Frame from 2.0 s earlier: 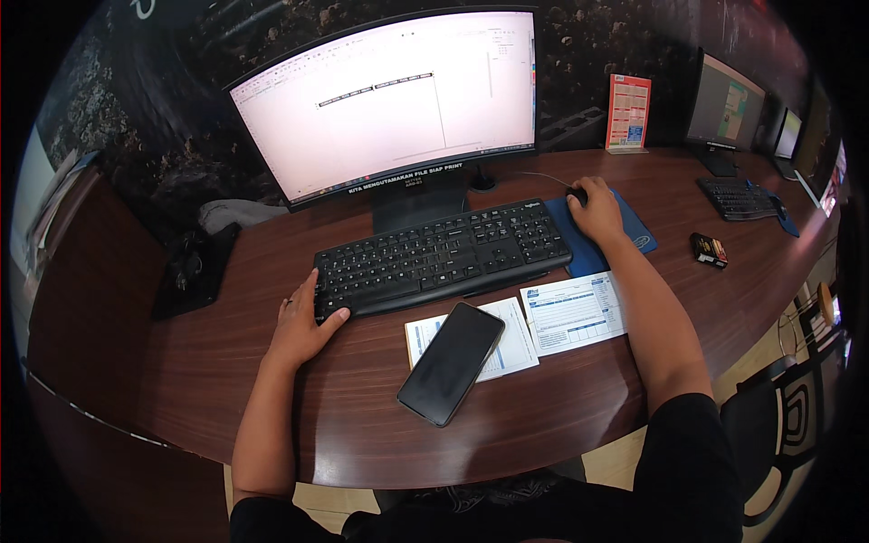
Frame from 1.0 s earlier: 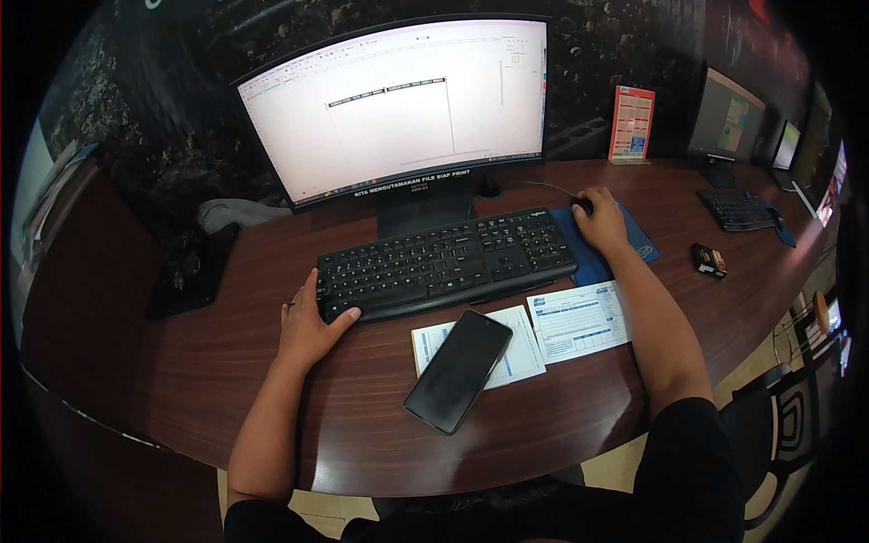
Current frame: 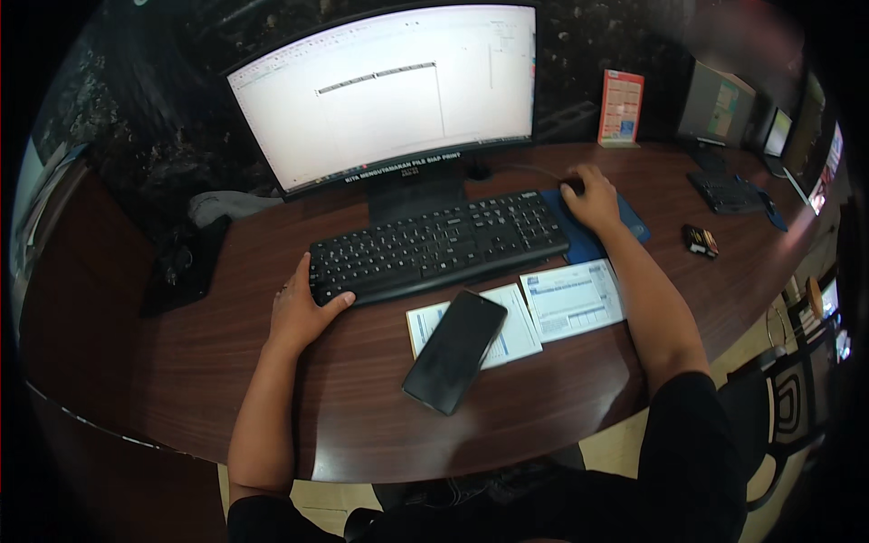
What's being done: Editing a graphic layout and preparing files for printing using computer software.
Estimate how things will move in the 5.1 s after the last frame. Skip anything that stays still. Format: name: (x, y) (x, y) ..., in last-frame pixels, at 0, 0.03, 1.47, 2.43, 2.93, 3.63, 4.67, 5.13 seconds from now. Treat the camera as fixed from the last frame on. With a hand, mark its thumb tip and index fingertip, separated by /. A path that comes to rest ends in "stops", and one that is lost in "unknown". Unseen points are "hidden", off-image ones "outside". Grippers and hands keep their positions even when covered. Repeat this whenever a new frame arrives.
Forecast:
right hand: (569, 190)/(573, 174) (568, 183)/(571, 168) (572, 207)/(555, 195) (566, 184)/(567, 171) (566, 186)/(567, 178) (566, 183)/(567, 172) stops

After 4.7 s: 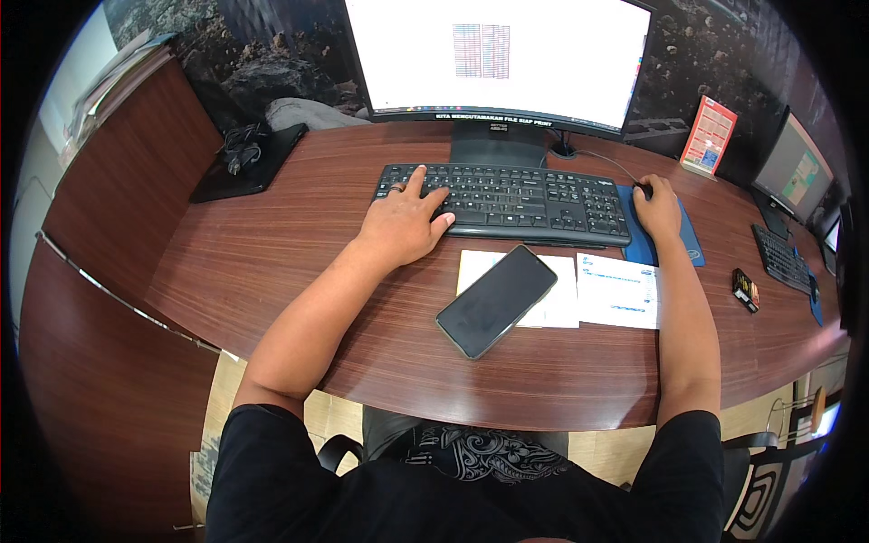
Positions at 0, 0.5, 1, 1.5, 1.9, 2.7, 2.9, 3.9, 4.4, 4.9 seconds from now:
left hand: (445, 217)/(435, 191) (501, 208)/(508, 172) (390, 210)/(368, 163) (404, 232)/(377, 175) (406, 232)/(380, 177) stops

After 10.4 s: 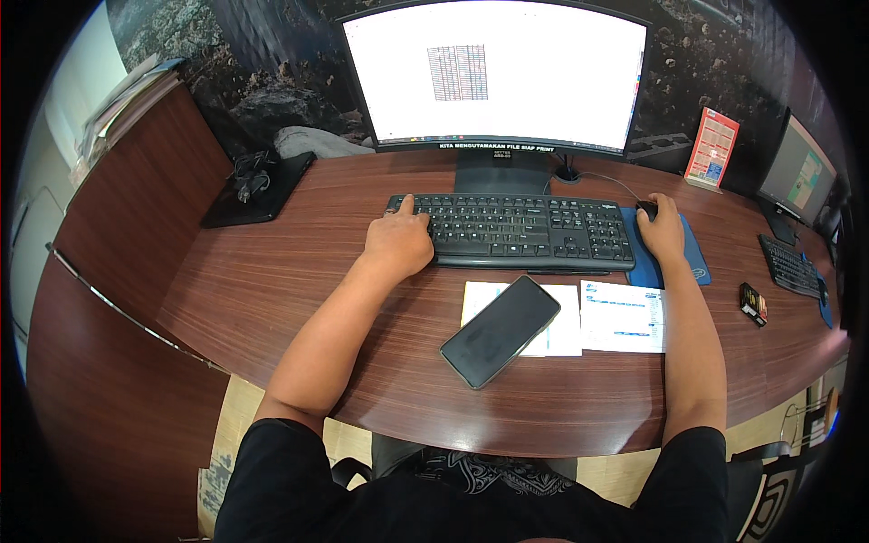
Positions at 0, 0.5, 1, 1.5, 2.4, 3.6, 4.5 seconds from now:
left hand: (422, 235)/(417, 218) (395, 240)/(368, 202) (418, 266)/(387, 206) unknown

